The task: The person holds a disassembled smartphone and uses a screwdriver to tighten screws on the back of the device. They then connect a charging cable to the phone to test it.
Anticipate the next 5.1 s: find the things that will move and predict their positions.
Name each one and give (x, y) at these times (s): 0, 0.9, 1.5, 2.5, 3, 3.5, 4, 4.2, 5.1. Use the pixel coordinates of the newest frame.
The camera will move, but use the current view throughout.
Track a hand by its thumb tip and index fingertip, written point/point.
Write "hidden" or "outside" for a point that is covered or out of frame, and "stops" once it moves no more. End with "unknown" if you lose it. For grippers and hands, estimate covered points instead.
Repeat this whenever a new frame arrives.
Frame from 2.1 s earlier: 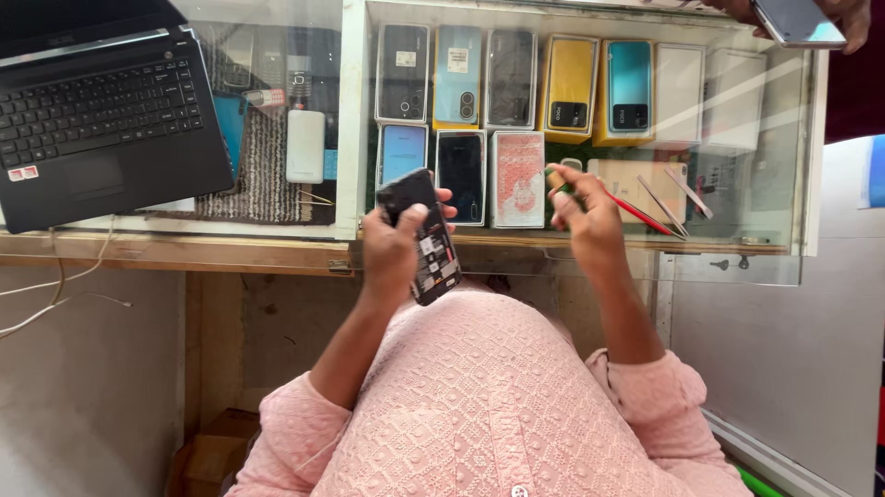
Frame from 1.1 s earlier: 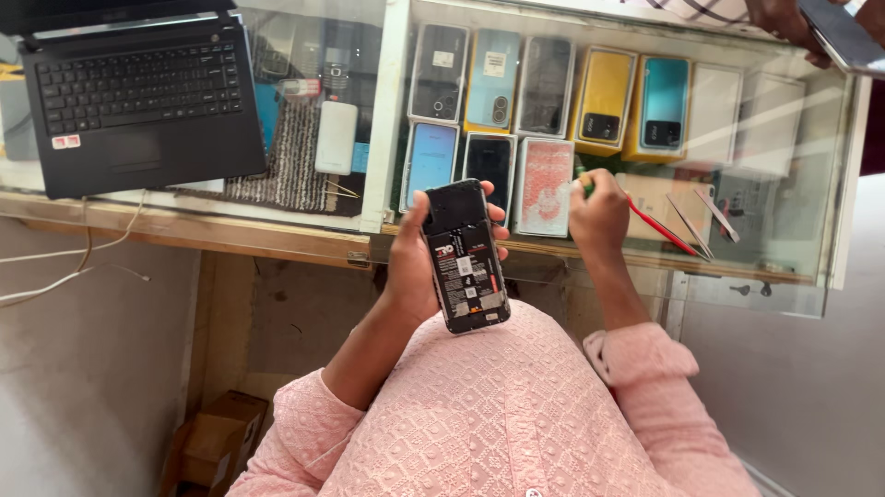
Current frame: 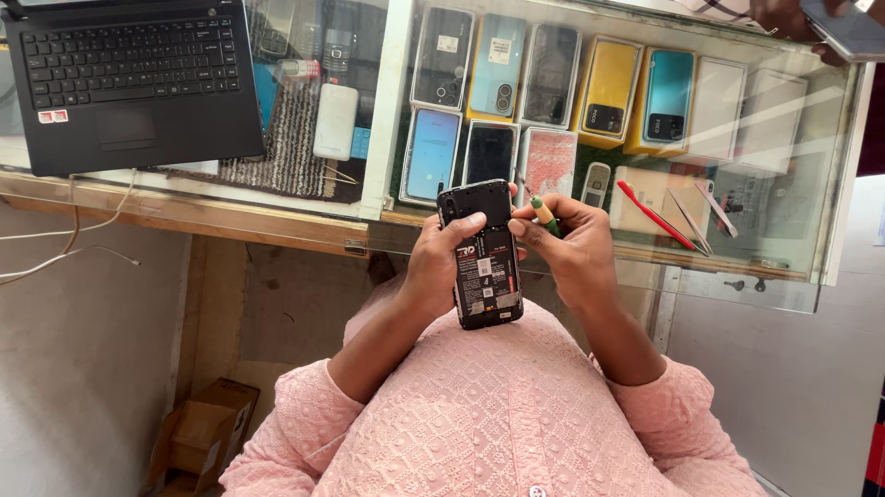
black smartphone with exposed battery: (481, 254) (463, 240) (466, 245) (468, 254) (466, 256) (466, 251) (449, 227) (467, 246) (495, 246)
green and yellow screwdriver: (543, 213) (531, 229) (535, 234) (536, 237) (534, 238) (533, 236) (588, 179) (579, 177) (610, 183)
left hand: (480, 218)/(507, 193) (459, 212)/(486, 175) (475, 229)/(491, 191) (475, 232)/(493, 204) (475, 234)/(493, 204) (476, 232)/(492, 203) (431, 178)/(470, 172) (441, 185)/(493, 188) (468, 194)/(529, 197)
right hand: (513, 226)/(514, 217) (535, 237)/(540, 222) (535, 229)/(543, 228) (531, 228)/(552, 236) (530, 231)/(543, 233) (531, 226)/(545, 230) (577, 186)/(582, 170) (566, 175)/(575, 166) (563, 185)/(566, 182)

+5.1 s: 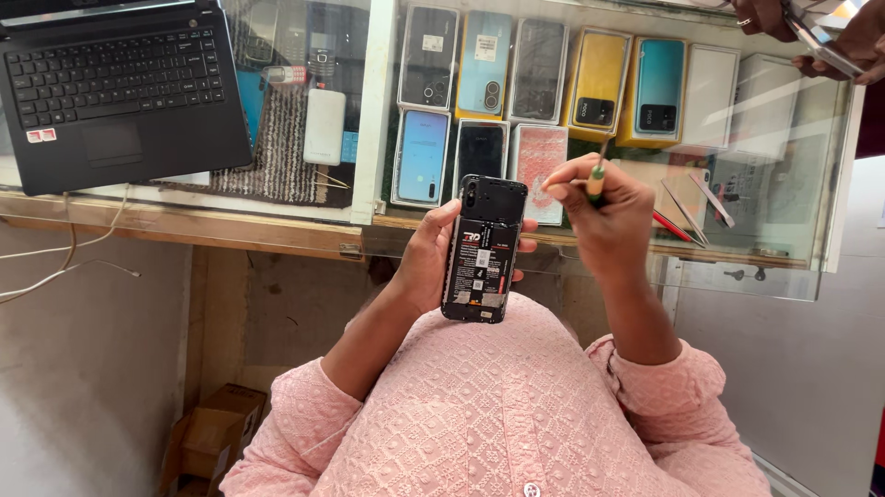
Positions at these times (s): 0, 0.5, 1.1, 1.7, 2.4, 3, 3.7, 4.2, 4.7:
black smartphone with exposed battery: (484, 248) (488, 256) (491, 259) (495, 248) (486, 224) (479, 224) (475, 230) stops
green and yellow screwdriver: (596, 181) (511, 220) (524, 223) (567, 198) (529, 244) (524, 247) (520, 246) (520, 243) (545, 225)
left hand: (454, 197)/(516, 197) (466, 205)/(516, 225) (481, 237)/(517, 212) (498, 217)/(527, 211) (491, 213)/(502, 209) (485, 217)/(490, 211) (483, 219)/(483, 203) (483, 220)/(482, 206) (479, 215)/(486, 211)
right hand: (549, 184)/(552, 181) (498, 223)/(485, 212) (508, 227)/(487, 213) (578, 198)/(550, 177) (529, 252)/(535, 232) (521, 250)/(534, 238) (519, 243)/(528, 237) (512, 243)/(525, 235) (539, 226)/(536, 197)

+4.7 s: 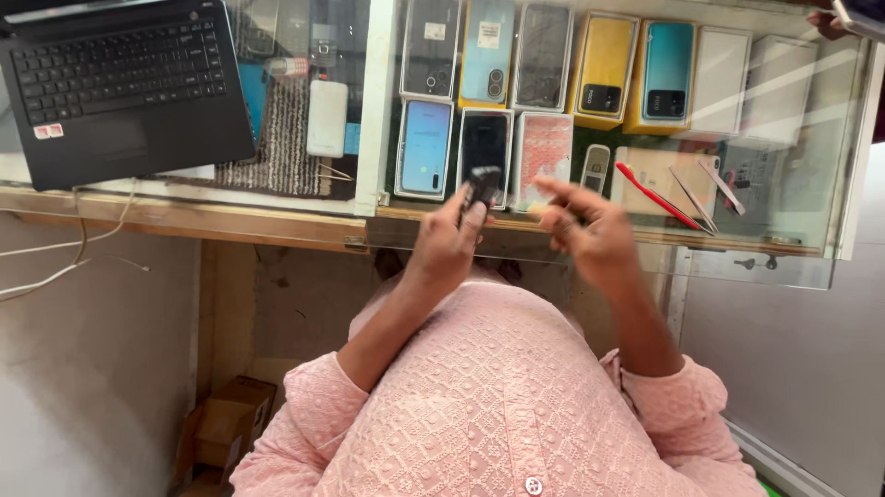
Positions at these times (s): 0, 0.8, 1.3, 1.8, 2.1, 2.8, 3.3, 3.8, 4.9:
black smartphone with exposed battery: (476, 218) (452, 242) (459, 249) (459, 250) (454, 250) (460, 248) (459, 252) (470, 256) (467, 260)
green and yellow screwdriver: (549, 214) (578, 151) (592, 154) (593, 157) (595, 161) (608, 171) (583, 169) (523, 215) (555, 187)
left hand: (482, 205)/(489, 201) (387, 182)/(470, 159) (398, 188)/(483, 167) (393, 189)/(480, 169) (390, 188)/(477, 168) (394, 185)/(481, 167) (395, 189)/(482, 171) (415, 196)/(501, 204) (475, 219)/(497, 216)
right hand: (543, 215)/(540, 186) (561, 143)/(572, 140) (569, 136)/(581, 138) (572, 148)/(578, 143) (575, 155)/(580, 149) (585, 161)/(592, 154) (571, 162)/(583, 157) (493, 211)/(501, 206) (550, 203)/(558, 171)

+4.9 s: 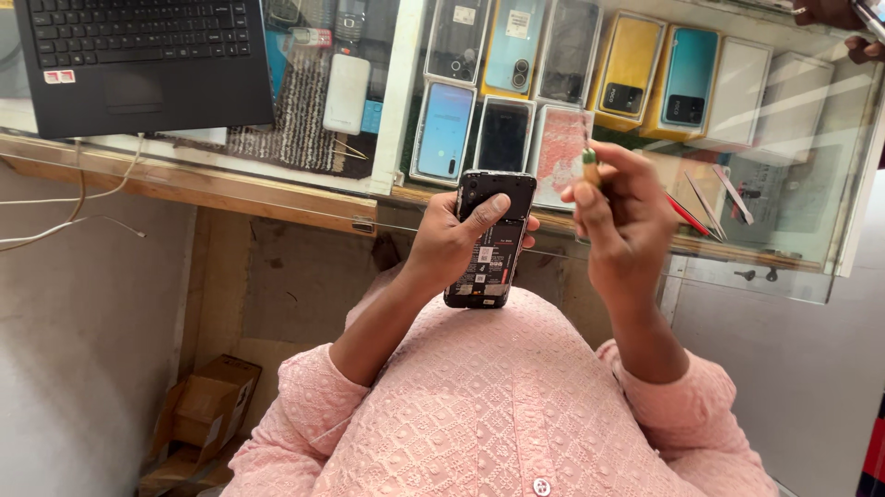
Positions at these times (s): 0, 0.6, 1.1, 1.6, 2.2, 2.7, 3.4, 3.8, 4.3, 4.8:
black smartphone with exposed battery: (489, 240) (491, 213) (490, 197) (488, 192) (489, 197) (488, 201) (488, 199) (489, 201) (461, 199) (477, 179)
green and yellow screwdriver: (590, 171) (547, 222) (550, 217) (549, 211) (550, 212) (548, 217) (545, 212) (544, 211) (585, 208) (554, 214)
left hand: (503, 199)/(523, 200) (505, 188)/(514, 196) (509, 184)/(512, 179) (507, 183)/(507, 180) (506, 190)/(504, 196) (506, 194)/(499, 203) (506, 192)/(502, 202) (509, 195)/(500, 211) (445, 151)/(470, 149) (422, 147)/(457, 131)
right hand: (584, 186)/(594, 155) (543, 233)/(559, 213) (547, 226)/(562, 208) (544, 214)/(560, 204) (545, 211)/(556, 207) (543, 215)/(548, 206) (536, 210)/(547, 209) (533, 209)/(539, 201) (575, 216)/(569, 203) (527, 213)/(526, 225)

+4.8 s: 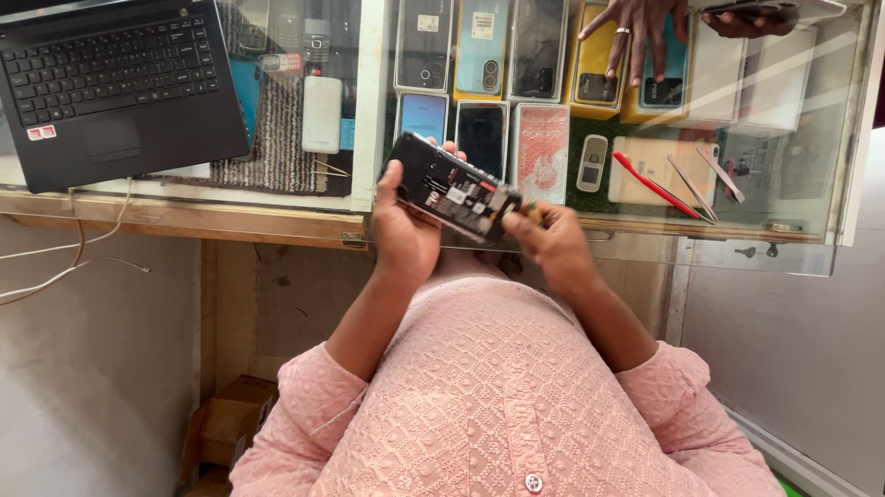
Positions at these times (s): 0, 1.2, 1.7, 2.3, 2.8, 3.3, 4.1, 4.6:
black smartphone with exposed battery: (451, 189) (421, 239) (474, 250) (487, 252) (486, 251) (488, 251) (476, 212) (469, 207)
green and yellow screwdriver: (534, 215) (588, 161) (573, 158) (525, 206) (515, 207) (537, 182) (529, 230) (524, 234)
left hand: (390, 165)/(425, 144) (388, 181)/(433, 176) (448, 195)/(499, 191) (469, 206)/(497, 214) (471, 209)/(490, 223) (480, 208)/(503, 217) (482, 191)/(488, 176) (479, 197)/(475, 169)
right hand: (506, 217)/(507, 228) (567, 155)/(576, 146) (561, 147)/(567, 141) (504, 198)/(496, 186) (506, 201)/(486, 185) (495, 189)/(496, 173) (532, 244)/(545, 221) (525, 247)/(533, 223)

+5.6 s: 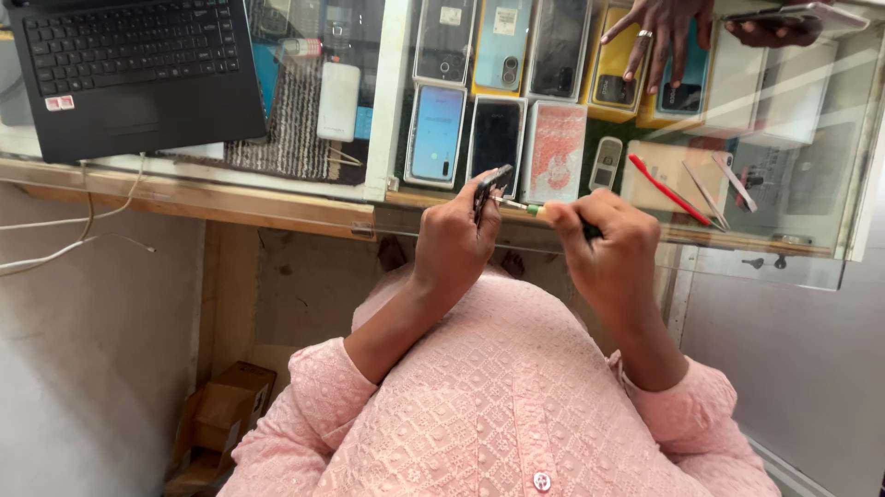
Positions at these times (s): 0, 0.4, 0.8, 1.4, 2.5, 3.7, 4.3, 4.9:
black smartphone with exposed battery: (488, 200) (492, 197) (494, 191) (498, 179) (503, 176) (474, 231) (498, 246) (505, 250)
green and yellow screwdriver: (548, 213) (550, 217) (552, 208) (556, 197) (559, 189) (589, 150) (619, 197) (566, 215)
left hand: (495, 195)/(494, 169) (500, 192)/(498, 168) (502, 186)/(499, 163) (507, 175)/(504, 153) (513, 172)/(509, 149) (409, 150)/(497, 138) (463, 162)/(536, 164) (481, 163)/(549, 172)
right hand: (546, 211)/(552, 215) (550, 210)/(558, 209) (548, 207)/(560, 202) (548, 197)/(555, 191) (552, 188)/(562, 174) (575, 137)/(583, 130) (578, 171)/(587, 174) (534, 208)/(533, 183)

